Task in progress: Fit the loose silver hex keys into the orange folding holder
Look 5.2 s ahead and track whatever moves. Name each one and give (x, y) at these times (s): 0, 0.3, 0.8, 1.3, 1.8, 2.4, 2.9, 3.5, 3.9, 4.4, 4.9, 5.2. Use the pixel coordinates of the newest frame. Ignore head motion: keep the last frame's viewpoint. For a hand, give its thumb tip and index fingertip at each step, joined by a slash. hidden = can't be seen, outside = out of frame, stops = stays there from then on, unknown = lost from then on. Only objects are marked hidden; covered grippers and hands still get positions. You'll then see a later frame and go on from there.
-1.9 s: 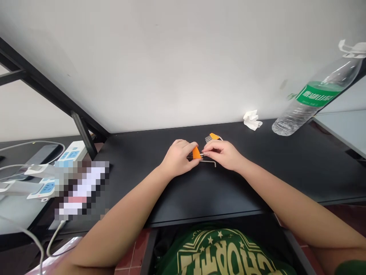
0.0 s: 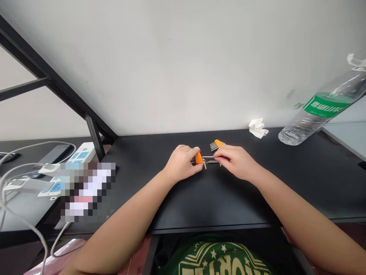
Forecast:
silver hex key: hidden hidden hidden hidden hidden hidden hidden (215, 162) (216, 163) (208, 157) stops
left hand: (199, 162)/(200, 156) (200, 163)/(200, 158) (204, 164)/(206, 159) (200, 160)/(203, 150) (198, 159)/(202, 147) (198, 161)/(203, 149) (200, 162)/(205, 150) (202, 161)/(206, 150) (200, 160)/(205, 149) (202, 162)/(206, 151) stops
right hand: (219, 156)/(216, 161) (217, 160)/(211, 166) (205, 162)/(210, 165) (221, 162)/(220, 164) (221, 163)/(222, 166) (220, 161)/(219, 164) (216, 158)/(212, 162) (219, 160)/(221, 162) (225, 166)/(225, 169) (217, 159)/(213, 162) stops

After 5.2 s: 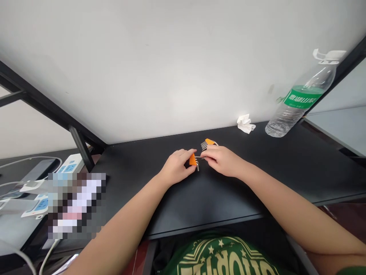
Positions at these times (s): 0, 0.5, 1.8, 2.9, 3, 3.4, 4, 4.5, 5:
orange hex key holder: (193, 160) (193, 160) (192, 159) (192, 159) (192, 160) (195, 162) (197, 165) (198, 165) (195, 163)
thin silver hex key: hidden hidden (206, 158) (199, 155) (198, 156) (199, 158) (201, 161) hidden hidden
left hand: (193, 164)/(197, 152) (194, 164)/(197, 152) (192, 163)/(195, 150) (194, 164)/(196, 151) (194, 164)/(197, 151) (196, 166)/(199, 153) (197, 169)/(202, 158) (200, 170)/(205, 159) (195, 168)/(200, 154)
right hand: (208, 157)/(202, 161) (209, 158)/(204, 163) (212, 159)/(211, 161) (207, 158)/(197, 158) (206, 159)/(197, 160) (204, 160)/(200, 167) (205, 161)/(204, 168) (198, 160)/(208, 156) (213, 163)/(215, 162)

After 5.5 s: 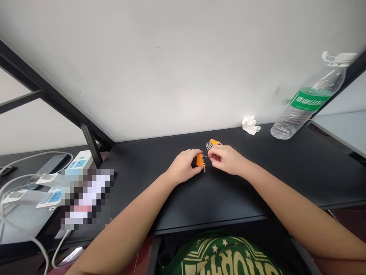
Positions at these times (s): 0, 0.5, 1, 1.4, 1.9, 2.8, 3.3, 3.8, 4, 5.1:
orange hex key holder: (200, 160) (200, 161) (203, 164) (204, 164) (186, 149) (182, 148) stops
orange hex key holder: (214, 142) (214, 142) (214, 142) (214, 142) (212, 147) (199, 157) (198, 156) (200, 159) (201, 160) (197, 157)
left hand: (200, 167)/(202, 154) (200, 167)/(202, 155) (204, 167)/(208, 157) (205, 168)/(209, 156) (186, 153)/(188, 141) (202, 162)/(202, 150) (200, 162)/(201, 150) (201, 164)/(204, 152) (202, 164)/(204, 152) (199, 161)/(199, 149)
right hand: (214, 160)/(214, 161) (213, 158)/(213, 163) (207, 160)/(210, 156) (208, 151)/(209, 156) (218, 150)/(217, 149) (200, 163)/(201, 159) (203, 160)/(210, 162) (204, 162)/(207, 166) (203, 162)/(208, 167) (208, 155)/(211, 159)

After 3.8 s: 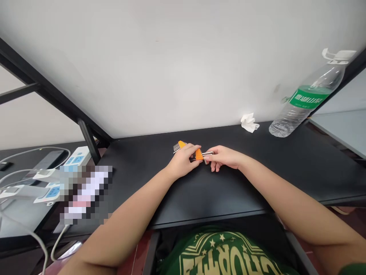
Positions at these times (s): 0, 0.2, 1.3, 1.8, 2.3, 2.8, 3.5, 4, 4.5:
orange hex key holder: (199, 155) (199, 156) (196, 153) (190, 149) (192, 150) (193, 151) (198, 153) (203, 156) (192, 149)
bunch of large silver hex keys: (206, 154) (209, 154) (206, 152) (207, 146) (210, 154) (211, 157) stops
bunch of thin silver hex keys: hidden hidden hidden hidden hidden hidden hidden (205, 152) (210, 145)
left hand: (200, 161)/(202, 148) (201, 161)/(203, 149) (197, 157)/(198, 146) (192, 154)/(193, 144) (193, 155)/(194, 144) (194, 155)/(195, 145) (200, 159)/(200, 144) (204, 161)/(205, 149) (194, 155)/(194, 144)
right hand: (203, 159)/(206, 162) (202, 159)/(206, 163) (207, 152)/(209, 156) (210, 143)/(217, 150) (214, 149)/(221, 155) (221, 144)/(225, 147) (209, 155)/(208, 152) (202, 152)/(206, 158) (212, 143)/(217, 149)

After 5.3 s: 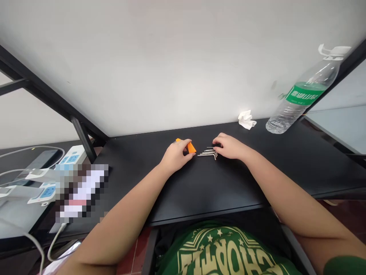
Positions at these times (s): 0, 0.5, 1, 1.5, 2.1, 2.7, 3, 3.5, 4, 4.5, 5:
orange hex key holder: (191, 148) (194, 149) (200, 155) (196, 152) (195, 150) (195, 151) (195, 151) (192, 149) (196, 152) (193, 149) (191, 148)
tiny silver hex key: hidden hidden (203, 149) (207, 144) (211, 147) hidden hidden hidden hidden hidden hidden
large silver hex key: hidden hidden hidden hidden hidden hidden (203, 159) (202, 150) (203, 154) hidden hidden
left hand: (193, 153)/(193, 142) (195, 156)/(195, 142) (201, 160)/(202, 149) (197, 158)/(198, 145) (196, 156)/(195, 144) (196, 157)/(196, 145) (196, 157)/(196, 145) (192, 155)/(193, 143) (197, 157)/(196, 146) (193, 155)/(195, 143) (191, 155)/(193, 143)
right hand: (215, 148)/(214, 146) (211, 155)/(210, 153) (202, 149)/(202, 153) (213, 145)/(213, 148) (216, 146)/(217, 147) (212, 155)/(212, 156) (212, 157)/(213, 161) (213, 149)/(211, 153) (203, 154)/(203, 152) (214, 154)/(213, 157) (212, 149)/(211, 152)

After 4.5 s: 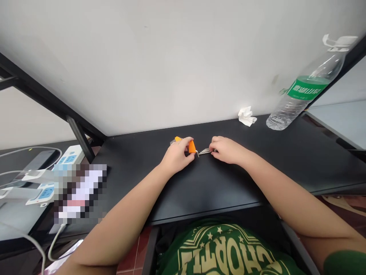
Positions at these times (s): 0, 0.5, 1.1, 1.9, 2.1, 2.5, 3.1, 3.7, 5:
silver hex key: hidden hidden hidden (207, 154) (207, 156) (201, 148) (202, 148) hidden hidden
right hand: (214, 152)/(213, 155) (211, 147)/(210, 150) (210, 148)/(205, 152) (216, 151)/(216, 155) (216, 153)/(216, 155) (210, 147)/(207, 152) (211, 147)/(205, 152) (213, 148)/(210, 149) (208, 150)/(204, 153)

